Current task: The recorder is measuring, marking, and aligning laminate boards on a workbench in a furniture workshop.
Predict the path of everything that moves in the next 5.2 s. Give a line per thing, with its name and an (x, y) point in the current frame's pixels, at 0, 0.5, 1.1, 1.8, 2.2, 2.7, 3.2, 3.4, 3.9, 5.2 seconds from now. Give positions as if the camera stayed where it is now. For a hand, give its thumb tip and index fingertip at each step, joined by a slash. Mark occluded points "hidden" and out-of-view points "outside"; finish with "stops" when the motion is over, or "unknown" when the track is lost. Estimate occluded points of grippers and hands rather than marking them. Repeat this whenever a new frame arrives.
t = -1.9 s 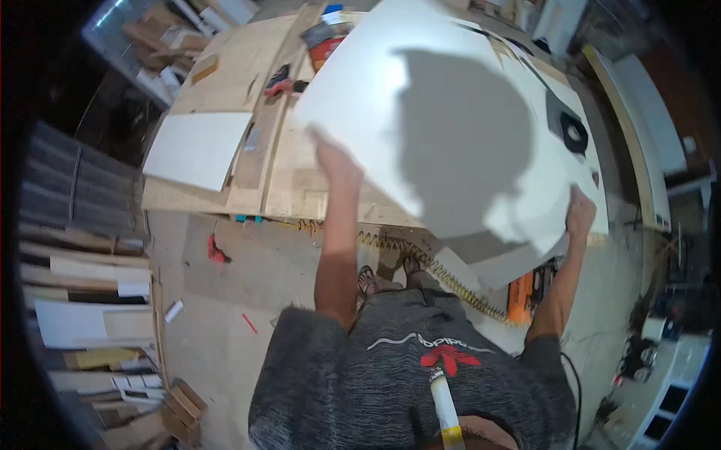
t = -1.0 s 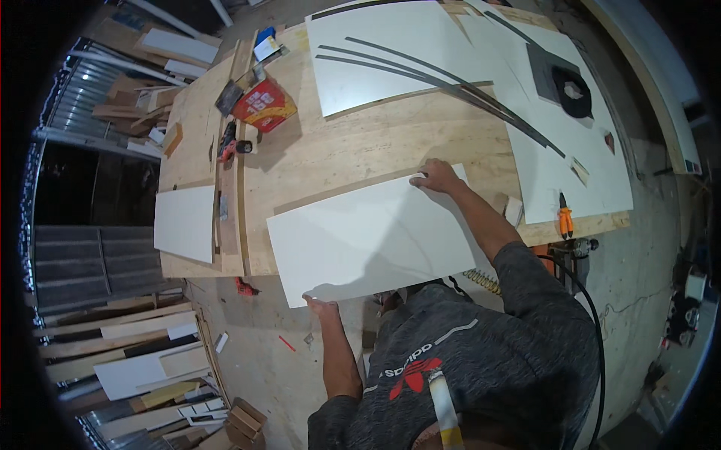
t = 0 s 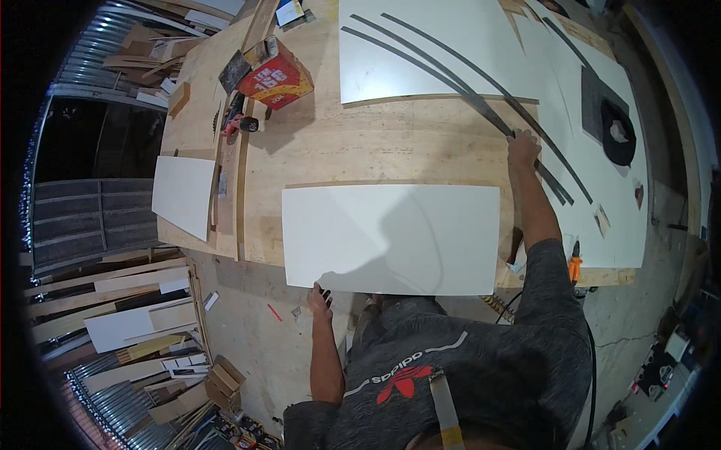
long edge banding strip: (467, 96) (487, 112) (394, 305) (390, 263) (405, 267) (397, 283) (369, 302) (362, 294) (377, 295) (405, 298)
left hand: (315, 283)/(315, 283) (323, 275)/(326, 268) (337, 206)/(356, 199) (292, 241)/(300, 239) (300, 258)/(309, 254) (320, 263)/(325, 259) (306, 268)/(313, 271) (300, 265)/(303, 266) (309, 264)/(305, 263) (289, 266)/(284, 261)
right hand: (508, 138)/(517, 133) (515, 131)/(520, 119) (466, 329)/(473, 316) (479, 245)/(497, 233) (524, 229)/(539, 218) (423, 281)/(412, 269) (422, 295)/(423, 291) (423, 287)/(425, 280) (433, 283)/(440, 276) (474, 294)/(481, 296)

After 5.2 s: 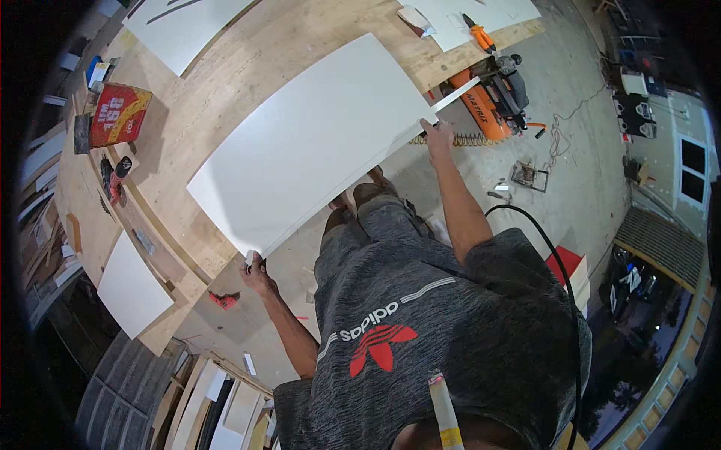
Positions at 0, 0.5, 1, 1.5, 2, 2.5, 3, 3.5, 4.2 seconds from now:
long edge banding strip: (366, 171) (367, 166) (352, 182) (357, 175) (353, 179) (341, 180) (336, 186) (350, 179) (350, 179)
short edge banding offcut: hidden hidden hidden hidden hidden hidden (486, 77) (395, 83) (395, 84)
left hand: (254, 252)/(247, 254) (257, 252)/(250, 254) (262, 250)/(256, 253) (259, 252)/(252, 255) (257, 251)/(251, 256) (251, 257)/(244, 260) (245, 260)/(240, 259) (332, 127)/(319, 113) (351, 49)/(344, 40)
right hand: (420, 121)/(428, 121) (419, 119)/(442, 110) (429, 115)/(449, 103) (425, 119)/(443, 107) (424, 120)/(439, 109) (424, 111)/(423, 114) (474, 122)/(474, 119) (426, 130)/(428, 130) (420, 137)/(419, 136)

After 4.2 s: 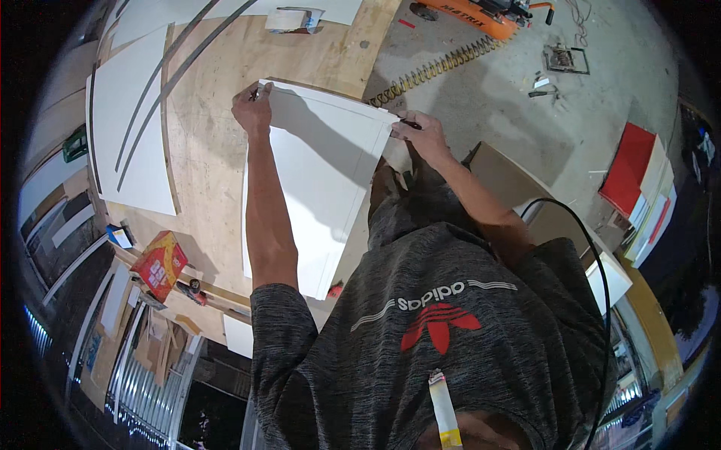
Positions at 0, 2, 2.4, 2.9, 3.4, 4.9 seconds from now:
long edge banding strip: (175, 79) (231, 40) (249, 172) (243, 210) (301, 188) hidden
short edge banding offcut: (329, 99) (320, 104) (320, 104) (320, 104) (320, 104) (320, 81)
left hand: (269, 86)/(257, 83) (321, 270)/(318, 263) (251, 173)/(263, 151) (220, 243)/(214, 224) (261, 260)/(259, 251) unknown
right hand: (396, 125)/(398, 120) (235, 44)/(237, 33) (343, 174)/(334, 157) (461, 145)/(461, 137) (397, 67)/(399, 49) (346, 101)/(354, 78)

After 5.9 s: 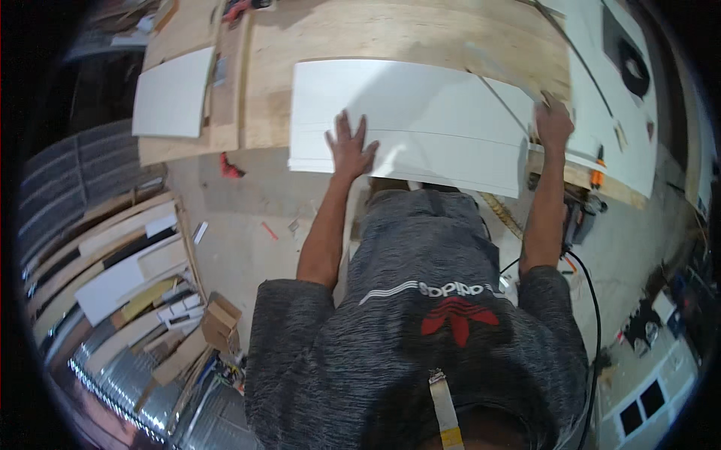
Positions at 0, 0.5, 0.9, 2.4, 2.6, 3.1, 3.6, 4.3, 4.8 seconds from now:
long edge banding strip: (434, 137) (420, 147) (419, 155) (415, 171) (422, 169) (418, 171) (416, 178) stops
left hand: (376, 144)/(362, 117) (316, 133)/(298, 124) (302, 139)/(291, 139) (293, 150)/(284, 160) (295, 150)/(289, 155) (293, 154)/(284, 159) (292, 160)/(284, 165) stops
right hand: (539, 108)/(544, 97) (495, 143)/(511, 131) (493, 159)/(516, 152) (495, 174)/(518, 181) (500, 170)/(520, 177) (504, 174)/(524, 181) stops

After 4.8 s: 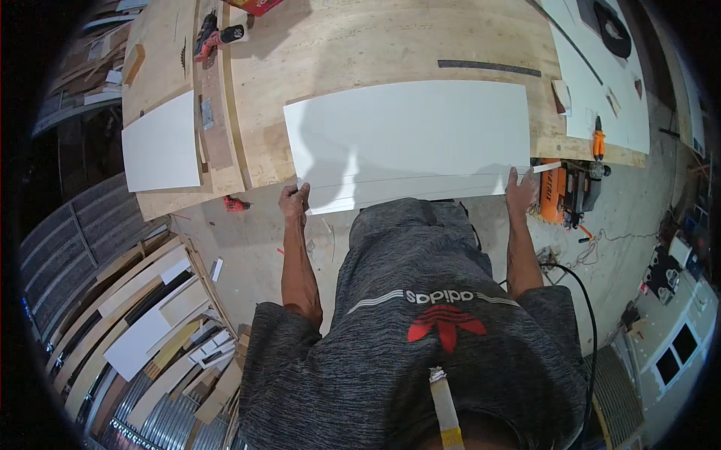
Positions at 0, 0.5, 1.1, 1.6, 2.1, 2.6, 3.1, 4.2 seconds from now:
long edge banding strip: (422, 180) (419, 177) (439, 176) (451, 178) (418, 175) (416, 182) (393, 122) (393, 122)
short edge banding offcut: hidden hidden hidden (577, 200) (564, 157) (525, 133) (526, 137) (491, 61)
left hand: (307, 184)/(300, 189) (306, 182)/(298, 187) (293, 188)/(289, 195) (326, 176)/(318, 179) (304, 185)/(296, 187) (300, 184)/(289, 186) (480, 82)/(477, 67) (368, 150)/(346, 144)
right hand: (512, 169)/(532, 169) (511, 166)/(530, 166) (504, 161)/(514, 162) (560, 192)/(559, 193) (529, 170)/(528, 174) (515, 182)/(516, 183) (512, 188)/(513, 191) (514, 75)/(516, 63)

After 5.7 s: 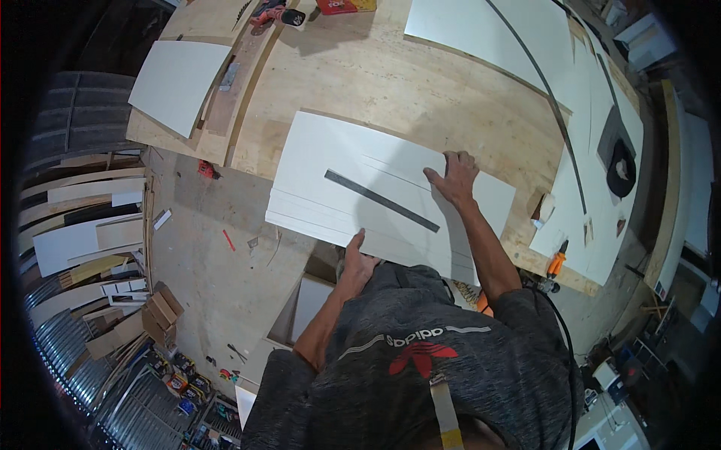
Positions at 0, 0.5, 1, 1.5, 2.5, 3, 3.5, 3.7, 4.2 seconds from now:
white rectangular laminate board: (389, 197) (403, 145) (406, 136) (397, 144) stops
lit cigarette: (445, 412) (445, 412) (445, 412) (445, 412) (209, 292) hidden hidden hidden hidden
left hand: (361, 228)/(372, 226) (384, 183)/(390, 184) (394, 181)/(394, 188) (371, 182)/(372, 191) (127, 335)/(123, 272) (228, 247)/(235, 244) (194, 247)/(200, 245) (203, 246)/(208, 243) (245, 237)/(249, 234)
right hand: (427, 172)/(446, 154) (448, 119)/(467, 106) (452, 115)/(469, 102) (484, 140)/(493, 124) (373, 234)/(382, 222) (271, 181)/(288, 163) unknown

